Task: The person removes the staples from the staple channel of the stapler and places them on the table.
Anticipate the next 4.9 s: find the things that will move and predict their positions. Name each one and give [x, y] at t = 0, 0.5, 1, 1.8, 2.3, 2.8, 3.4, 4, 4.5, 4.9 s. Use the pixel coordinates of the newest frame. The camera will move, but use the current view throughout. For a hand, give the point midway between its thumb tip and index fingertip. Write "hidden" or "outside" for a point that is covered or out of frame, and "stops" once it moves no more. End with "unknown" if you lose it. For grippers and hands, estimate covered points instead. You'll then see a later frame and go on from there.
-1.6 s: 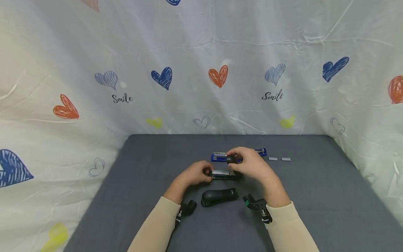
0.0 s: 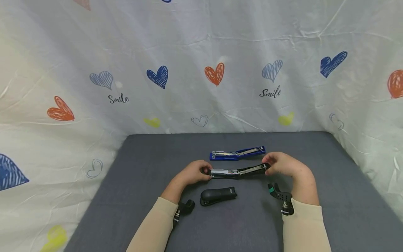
black stapler: [238, 173] [237, 173] [236, 173] [229, 174] [224, 174] [223, 174] [223, 174] [224, 175] [235, 173] [236, 173]
silver staple strip: [224, 171] [224, 171] [224, 171] [224, 171] [223, 171] [222, 170] [222, 171] [220, 170] [227, 163] [235, 159]
right hand: [263, 169] [259, 165] [242, 156] [229, 172] [226, 175] [225, 175] [225, 174] [222, 170] [229, 163] [237, 160]

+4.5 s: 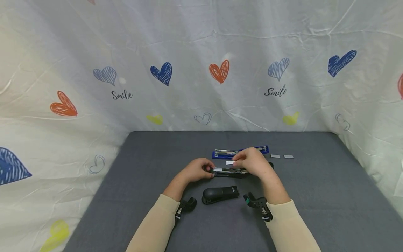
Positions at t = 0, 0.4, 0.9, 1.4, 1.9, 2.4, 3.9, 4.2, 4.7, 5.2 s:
silver staple strip: [230, 162] [238, 159] [255, 158] [276, 163] [284, 167] [277, 174] [277, 177] stops
right hand: [232, 163] [240, 160] [257, 159] [278, 163] [286, 168] [279, 174] [277, 159] [266, 154] [244, 151] [224, 162]

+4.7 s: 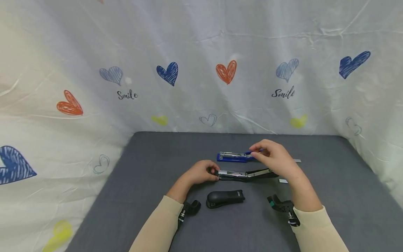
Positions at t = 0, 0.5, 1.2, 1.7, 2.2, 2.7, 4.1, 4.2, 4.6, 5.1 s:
black stapler: [244, 176] [239, 176] [260, 173] [261, 173] [258, 174] [236, 177] [235, 175] [235, 175] [234, 175] [230, 176]
silver staple strip: [223, 172] [223, 172] [222, 172] [222, 172] [221, 170] [225, 169] [236, 183] [236, 183] [234, 183] [233, 175]
right hand: [250, 153] [229, 164] [225, 175] [223, 172] [220, 171] [227, 168] [236, 188] [236, 188] [233, 187] [233, 179]

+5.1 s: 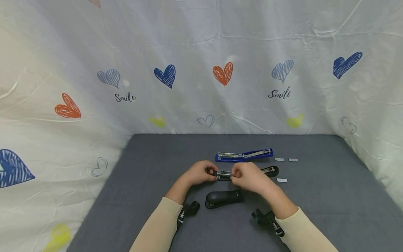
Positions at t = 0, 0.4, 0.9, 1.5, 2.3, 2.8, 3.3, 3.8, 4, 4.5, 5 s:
black stapler: [228, 176] [229, 177] [240, 176] [243, 176] stops
silver staple strip: [232, 176] [231, 172] [238, 166] [252, 162] [281, 159] [299, 168] [299, 180] stops
right hand: [231, 179] [230, 172] [237, 167] [251, 161] [279, 159] [298, 169] [300, 181] [300, 180] [299, 174] [290, 159] [262, 162]

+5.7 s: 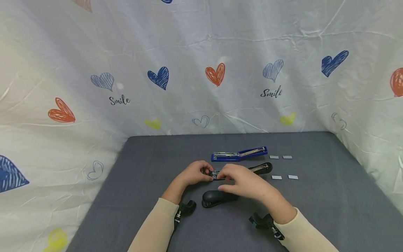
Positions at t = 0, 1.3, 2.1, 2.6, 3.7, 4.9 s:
black stapler: [253, 170] [240, 173] stops
black stapler: [219, 197] [219, 194] [218, 194] [217, 193] [238, 197] [242, 196]
left hand: [212, 176] [211, 174] [210, 195] [211, 201] stops
right hand: [216, 185] [217, 196] [218, 199] [212, 196] [249, 186] [256, 190]

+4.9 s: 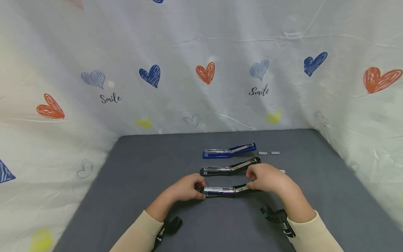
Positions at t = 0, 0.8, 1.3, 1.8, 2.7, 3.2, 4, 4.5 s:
black stapler: [233, 191] [225, 193] [220, 193] [219, 193] [217, 194] [220, 194] [232, 191] [233, 190]
silver staple strip: [218, 189] [218, 189] [218, 189] [217, 189] [213, 189] [219, 189] [238, 179] [257, 175]
right hand: [245, 183] [222, 185] [223, 196] [220, 191] [215, 189] [220, 190] [239, 181] [259, 178]

